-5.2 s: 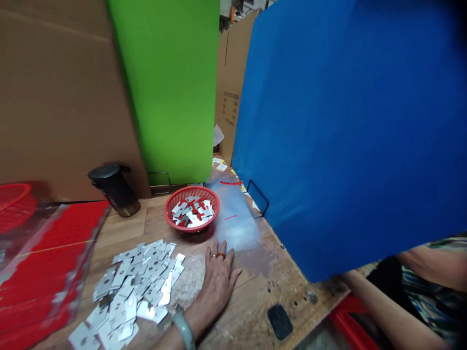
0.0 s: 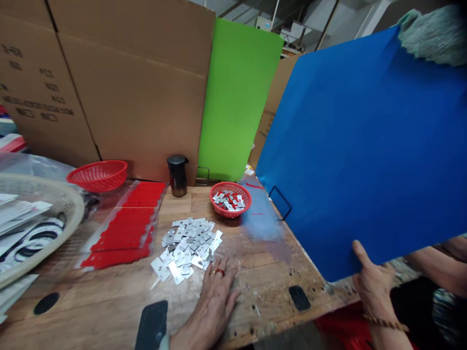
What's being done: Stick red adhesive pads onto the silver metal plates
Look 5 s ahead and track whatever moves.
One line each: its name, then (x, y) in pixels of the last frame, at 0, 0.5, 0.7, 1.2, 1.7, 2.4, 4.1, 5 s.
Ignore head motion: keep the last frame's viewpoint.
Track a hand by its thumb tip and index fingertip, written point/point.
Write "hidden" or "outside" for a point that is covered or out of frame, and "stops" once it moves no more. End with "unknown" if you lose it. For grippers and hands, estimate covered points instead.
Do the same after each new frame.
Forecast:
blue divider board: (358, 156) (316, 197) stops
clear sheet of red adhesive pads: (130, 226) (130, 226) (130, 226) (130, 226) (130, 226) (131, 222) (160, 326) (174, 321)
left hand: (231, 288)/(237, 267) (193, 295)/(197, 271) (179, 296)/(180, 272) (185, 279)/(177, 258) (165, 297)/(160, 266) (128, 280)/(119, 259) (107, 308)/(113, 279) (174, 344)/(178, 301)
right hand: (355, 242)/(361, 241) (312, 277)/(321, 264) (234, 266)/(232, 254) (188, 235)/(191, 225) (120, 246)/(121, 232) (119, 242)/(125, 236) (228, 294)/(218, 297) (204, 288)/(195, 272)

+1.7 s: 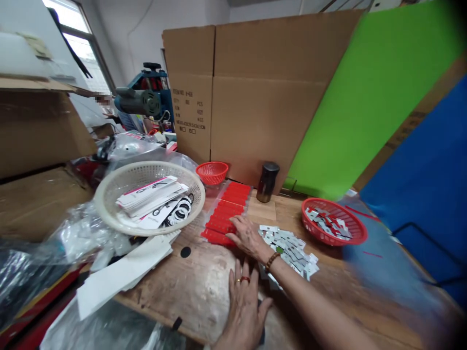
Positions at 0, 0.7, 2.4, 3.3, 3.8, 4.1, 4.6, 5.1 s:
clear sheet of red adhesive pads: (227, 214) (227, 215) (274, 330) (300, 338) (302, 333) stops
left hand: (261, 298)/(257, 265) (230, 264)/(225, 243) (218, 280)/(222, 258) outside/(277, 313) outside/(279, 333) outside/(278, 332) (262, 347)/(268, 311) outside/(294, 322)
right hand: (229, 233)/(228, 222) (223, 228)/(225, 225) (352, 349)/(334, 343) (312, 318)/(298, 292) (279, 269)/(270, 258) (265, 275)/(256, 264) (345, 293)/(332, 284) outside/(347, 347)

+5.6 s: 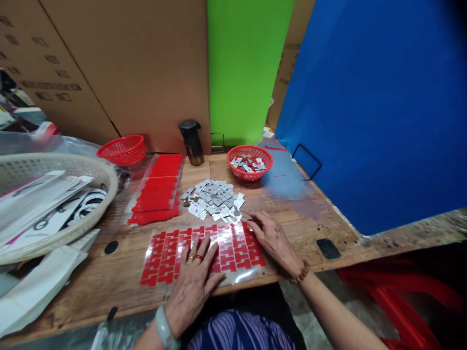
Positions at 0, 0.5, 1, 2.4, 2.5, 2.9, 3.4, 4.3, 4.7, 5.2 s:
silver metal plate: hidden (237, 205) (242, 202) (232, 268) (226, 257) (240, 244) (251, 241) (251, 241) (252, 243) (238, 266)
red adhesive pad: hidden hidden hidden hidden hidden hidden (258, 261) (261, 264) (273, 264) (252, 265)
left hand: (219, 271)/(218, 245) (217, 269)/(217, 243) (215, 258)/(213, 236) (235, 264)/(229, 262) (231, 257)/(225, 256) (245, 246)/(239, 240) (256, 243)/(253, 238) (255, 242)/(252, 238) (257, 245)/(254, 239) (246, 273)/(242, 259)
right hand: (250, 223)/(247, 219) (237, 211)/(237, 206) (244, 204)/(244, 202) (255, 270)/(250, 253) (269, 258)/(264, 249) (268, 260)/(263, 262) (267, 259)/(264, 262) (268, 270)/(265, 275) (281, 267)/(283, 270) (261, 262)/(264, 267)

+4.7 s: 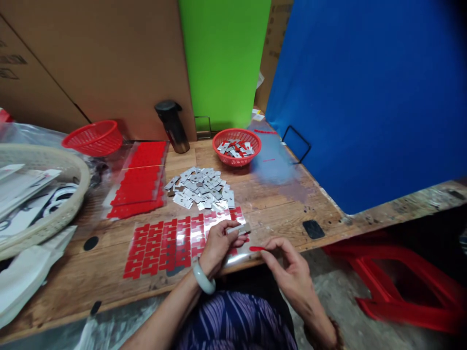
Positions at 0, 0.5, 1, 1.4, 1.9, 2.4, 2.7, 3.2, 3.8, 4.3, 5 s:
silver metal plate: (238, 229) (223, 253) (224, 255) (224, 254) (224, 253) (224, 253) (223, 253) (224, 252) (220, 250) stops
red adhesive pad: (257, 249) (236, 252) (232, 254) (232, 254) (231, 253) (231, 252) (230, 252) (230, 252) (228, 251) stops
left hand: (243, 231)/(240, 225) (230, 259)/(227, 246) (232, 262)/(229, 248) (233, 262)/(229, 248) (231, 262)/(228, 247) (230, 261)/(227, 246) (228, 261)/(228, 245) (230, 260)/(227, 245) (231, 253)/(224, 245) (230, 253)/(223, 245) (227, 256)/(222, 244)
right hand: (265, 251)/(267, 253) (245, 248)/(249, 252) (239, 252)/(243, 256) (240, 252)/(242, 257) (240, 252)/(241, 255) (241, 251)/(240, 255) (240, 251)/(240, 254) (240, 251)/(239, 255) (237, 251)/(236, 256) (239, 251)/(236, 253) (237, 249)/(234, 252)

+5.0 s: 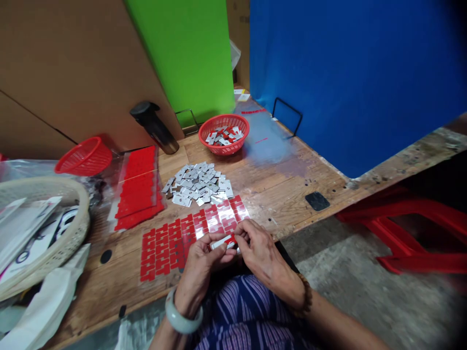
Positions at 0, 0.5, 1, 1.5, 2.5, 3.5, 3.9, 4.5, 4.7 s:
red basket of padded plates: (223, 135) (223, 135) (223, 135) (223, 135) (223, 135) (268, 153) (271, 161) stops
silver metal plate: (221, 242) (218, 244) (213, 245) (208, 249) (196, 244) (196, 242) (197, 239) (239, 213) (268, 161)
red adhesive pad: (230, 239) (227, 241) (224, 241) (218, 245) (205, 239) (207, 237) (208, 234) (248, 212) (276, 165)
left hand: (230, 245)/(225, 235) (227, 246)/(221, 237) (222, 247)/(218, 238) (215, 251)/(214, 242) (199, 236)/(202, 237) (202, 235)/(202, 236) (203, 235)/(201, 233) (225, 234)/(224, 228) (224, 245)/(222, 230)
right hand: (240, 236)/(237, 239) (236, 236)/(232, 237) (229, 239)/(227, 234) (217, 238)/(223, 244) (225, 149)/(231, 156) (283, 161)/(278, 155) (295, 161)/(301, 157) (252, 206)/(254, 205) (276, 171)/(279, 164)

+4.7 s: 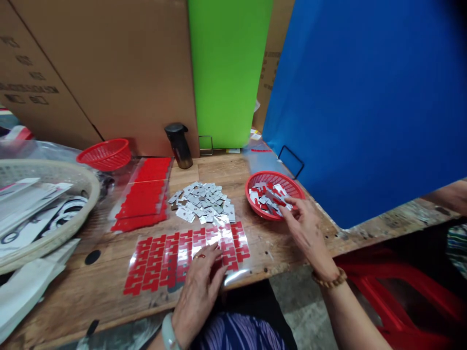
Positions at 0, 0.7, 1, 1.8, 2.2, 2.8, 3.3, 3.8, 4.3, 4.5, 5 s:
silver metal plate: hidden (230, 215) (228, 216) (209, 245) (224, 278) (208, 253) (225, 236) (228, 232) (229, 232) (229, 232) (229, 239)
left hand: (222, 269)/(222, 252) (216, 276)/(220, 255) (213, 275)/(218, 255) (216, 247)/(221, 252) (226, 278)/(229, 288) (215, 253)/(213, 259) (230, 235)/(226, 238) (233, 231)/(230, 229) (232, 234)/(231, 229) (232, 234)/(231, 229) (233, 244)/(231, 236)
right hand: (283, 208)/(284, 202) (230, 218)/(230, 213) (230, 219)/(229, 215) (218, 248)/(219, 247) (230, 268)/(226, 262) (249, 246)/(247, 246) (242, 250)/(240, 250) (244, 250)/(237, 247) (243, 252)/(238, 257) (243, 257)/(238, 262) (251, 251)/(253, 253)

